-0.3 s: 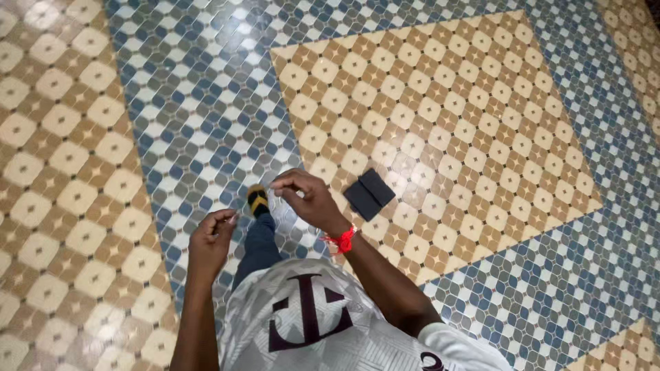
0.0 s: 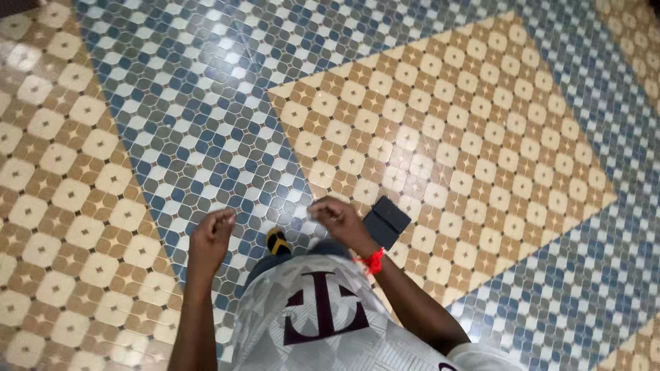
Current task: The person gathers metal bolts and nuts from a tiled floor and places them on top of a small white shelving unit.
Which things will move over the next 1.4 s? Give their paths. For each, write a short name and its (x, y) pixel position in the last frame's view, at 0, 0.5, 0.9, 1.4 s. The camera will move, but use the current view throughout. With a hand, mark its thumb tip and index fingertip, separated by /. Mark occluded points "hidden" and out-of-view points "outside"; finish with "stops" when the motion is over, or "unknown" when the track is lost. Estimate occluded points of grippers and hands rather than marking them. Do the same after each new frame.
left hand: (234, 220)/(233, 212) (251, 48)/(252, 48) outside outside
right hand: (315, 213)/(309, 210) (344, 68)/(338, 67) outside outside

